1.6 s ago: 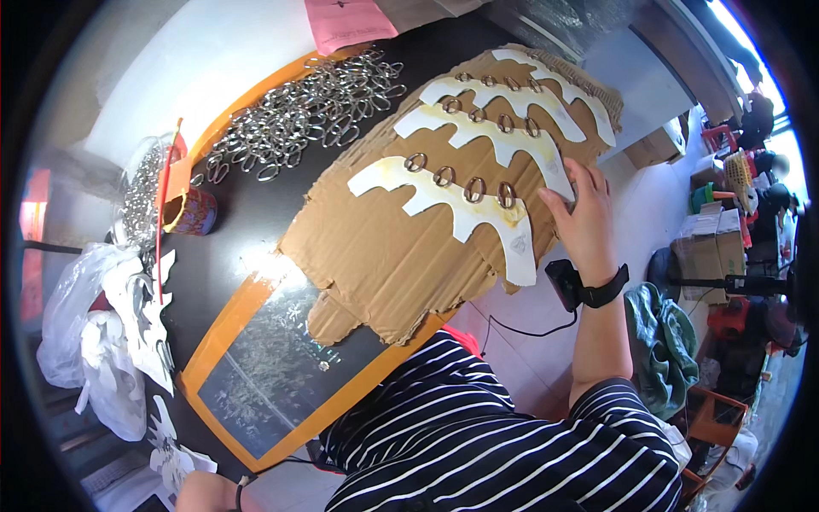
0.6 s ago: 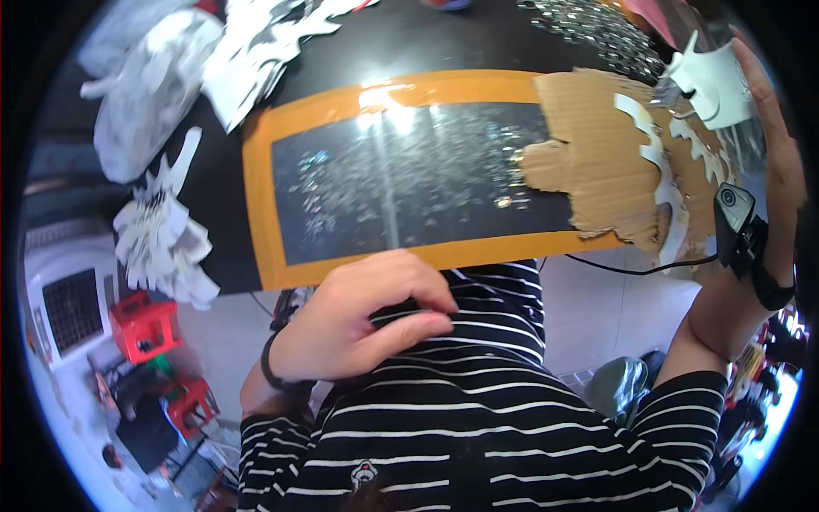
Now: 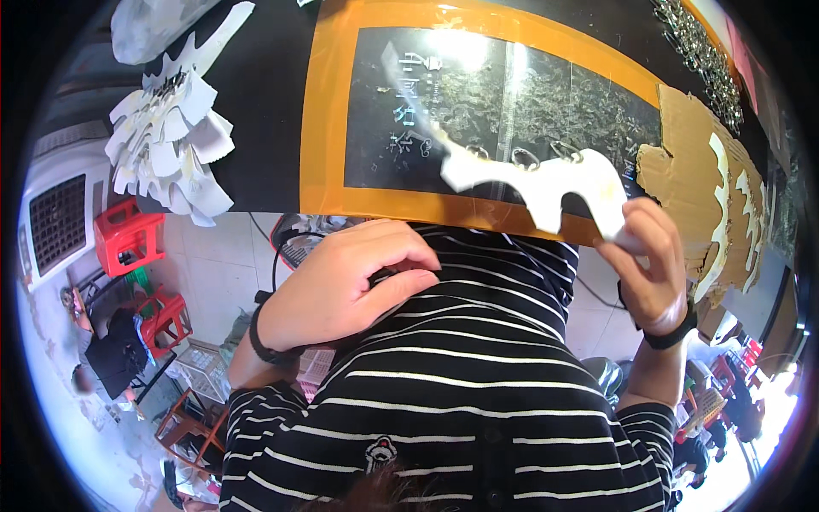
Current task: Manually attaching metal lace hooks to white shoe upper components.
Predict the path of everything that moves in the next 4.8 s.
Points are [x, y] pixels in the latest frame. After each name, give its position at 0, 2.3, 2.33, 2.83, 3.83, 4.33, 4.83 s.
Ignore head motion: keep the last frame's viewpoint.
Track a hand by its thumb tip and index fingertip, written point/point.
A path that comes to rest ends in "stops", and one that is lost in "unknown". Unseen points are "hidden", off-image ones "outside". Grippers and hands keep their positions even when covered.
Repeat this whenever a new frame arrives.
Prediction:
white shoe upper piece with four metal lace hooks: [512, 174] [442, 146] [442, 144] [479, 124] [485, 106] [475, 106] [471, 104]
left hand: [421, 280]/[423, 268] [487, 203]/[508, 181] [486, 194]/[508, 174] [524, 171]/[536, 162] [533, 170]/[545, 134] [533, 202]/[553, 132] [524, 191]/[548, 111]
right hand: [610, 252]/[606, 238] [543, 175]/[539, 126] [544, 172]/[541, 123] [584, 173]/[580, 122] [569, 129]/[572, 119] [553, 133]/[559, 108] [555, 133]/[557, 119]

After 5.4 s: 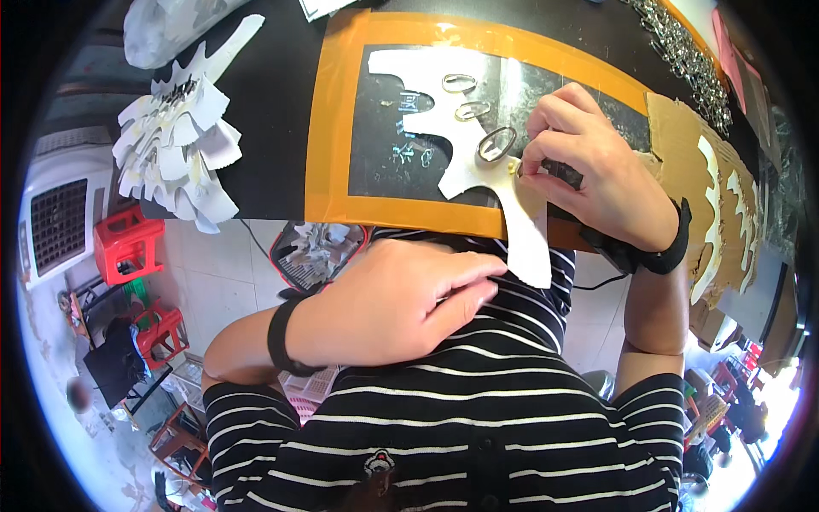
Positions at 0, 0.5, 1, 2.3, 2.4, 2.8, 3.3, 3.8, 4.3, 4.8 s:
white shoe upper piece with four metal lace hooks: [466, 134] [469, 145] [479, 149] [479, 157] [477, 158] [481, 156] [476, 152] [479, 155] [476, 153] [474, 151]
left hand: [471, 298]/[501, 259] [511, 241]/[535, 197] [513, 246]/[533, 201] [519, 219]/[541, 188] [515, 217]/[539, 187] [510, 209]/[539, 185] [525, 216]/[534, 202] [522, 202]/[521, 195] [506, 195]/[501, 188] [503, 191]/[493, 185]
right hand: [540, 176]/[544, 167] [560, 197]/[563, 182] [562, 212]/[560, 187] [567, 276]/[560, 257] [558, 276]/[555, 254] [551, 276]/[542, 249] [569, 270]/[544, 242] [572, 246]/[541, 228] [561, 252]/[534, 231] [545, 267]/[528, 246]

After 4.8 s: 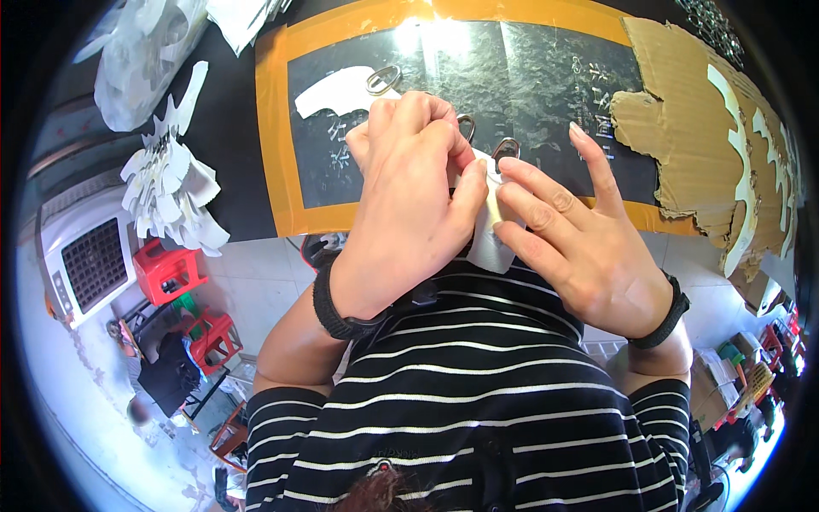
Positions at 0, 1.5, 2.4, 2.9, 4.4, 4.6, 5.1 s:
white shoe upper piece with four metal lace hooks: [429, 131] [433, 138] [436, 176] [437, 170] [440, 179] [443, 176] [432, 165]
left hand: [473, 166]/[460, 162] [455, 227]/[480, 188] [491, 237]/[506, 187] [489, 238]/[504, 176] [491, 249]/[514, 193] [487, 249]/[503, 209] [473, 231]/[501, 191]
right hand: [533, 247]/[509, 225] [541, 242]/[513, 216] [526, 183]/[538, 183] [525, 177]/[540, 158] [583, 237]/[582, 216] [589, 239]/[568, 199] [595, 167]/[584, 169]

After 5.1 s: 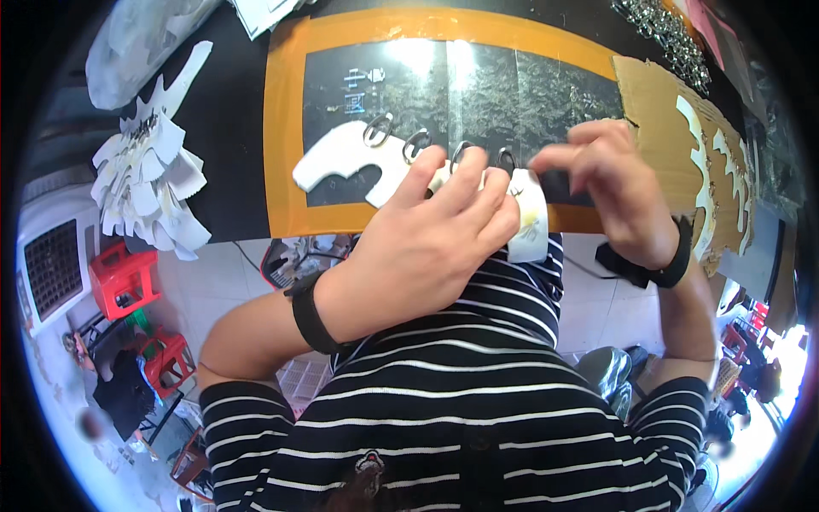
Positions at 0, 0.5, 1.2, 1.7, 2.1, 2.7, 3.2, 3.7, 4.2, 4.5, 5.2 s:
white shoe upper piece with four metal lace hooks: [435, 173] [436, 170] [434, 168] [464, 147] [463, 150] [456, 156] [459, 148] [455, 146] [454, 139] [448, 126] [458, 137]
left hand: [470, 238]/[502, 200] [470, 239]/[494, 205] [449, 225]/[497, 194] [396, 221]/[423, 190] [454, 240]/[463, 215] [447, 230]/[459, 183] [457, 179]/[466, 136] [478, 187]/[478, 178] [481, 176]/[488, 152] [466, 165]/[472, 137] [450, 149]/[493, 126]
right hand: [584, 182]/[577, 183] [567, 226]/[558, 216] [535, 213]/[518, 165] [551, 192]/[547, 173] [549, 140]/[541, 123] [496, 144]/[513, 132] [511, 124]/[505, 117] [505, 132]/[502, 123] [504, 122]/[507, 112] [506, 159]/[525, 118] [499, 162]/[513, 142]

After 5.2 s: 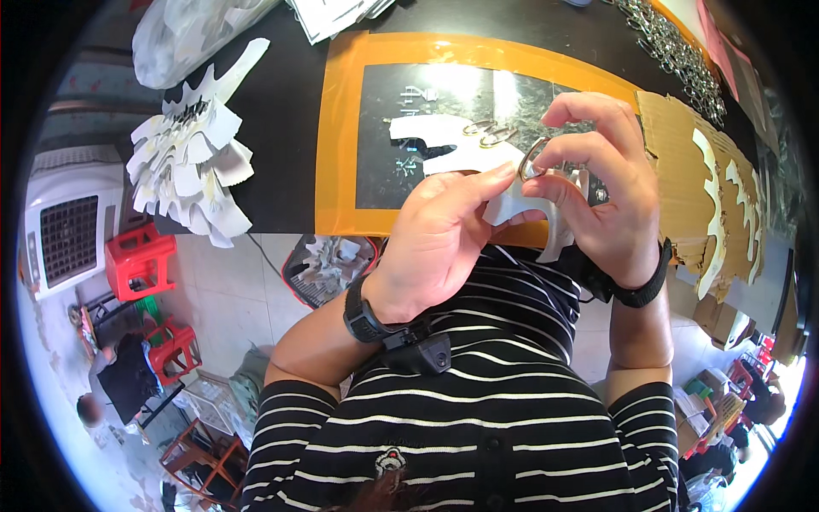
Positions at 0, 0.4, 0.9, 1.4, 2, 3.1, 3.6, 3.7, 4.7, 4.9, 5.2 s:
white shoe upper piece with four metal lace hooks: [499, 159] [500, 151] [506, 150] [507, 144] [504, 141] [498, 190] [495, 190] [496, 189] [484, 183] stops
left hand: [491, 168]/[526, 152] [500, 162]/[532, 164] [482, 143]/[523, 132] [485, 131]/[541, 144] [485, 131]/[538, 128] [494, 241]/[503, 208] [507, 201]/[508, 184] [511, 200]/[512, 183] [501, 188]/[492, 178] [498, 186]/[489, 180] [496, 204]/[490, 198]
right hand: [531, 184]/[545, 166] [529, 182]/[548, 165] [535, 182]/[551, 169] [534, 170]/[549, 154] [535, 159]/[540, 146] [544, 226]/[534, 204] [558, 254]/[534, 209] [558, 253]/[533, 210] [546, 230]/[522, 201] stops

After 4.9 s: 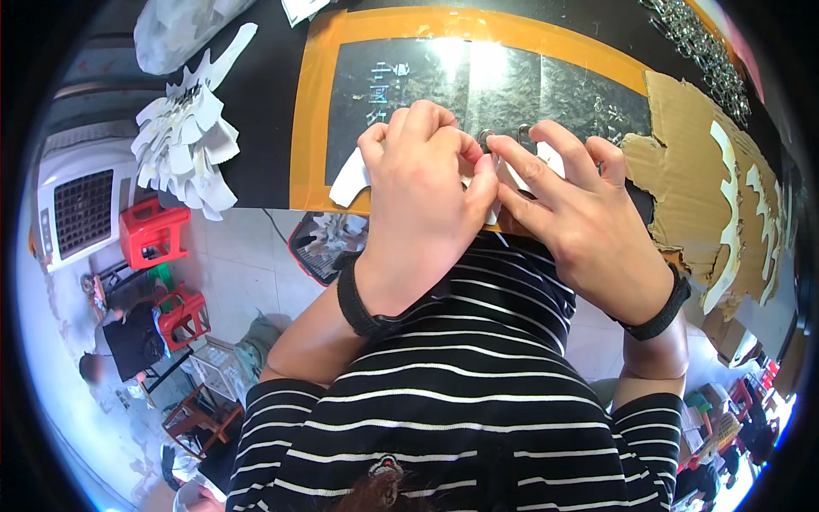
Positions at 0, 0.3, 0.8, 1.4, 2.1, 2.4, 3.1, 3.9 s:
left hand: [482, 166]/[470, 159] [478, 185]/[470, 178] [478, 170]/[467, 164] [483, 167]/[464, 157] [458, 180]/[445, 176] [458, 175]/[447, 172] [444, 168]/[438, 148] [430, 222]/[449, 190]
right hand: [535, 214]/[502, 179] [535, 214]/[503, 183] [535, 213]/[502, 181] [532, 215]/[499, 184] [522, 215]/[493, 189] [527, 218]/[493, 189] [522, 220]/[487, 187] [527, 223]/[503, 197]

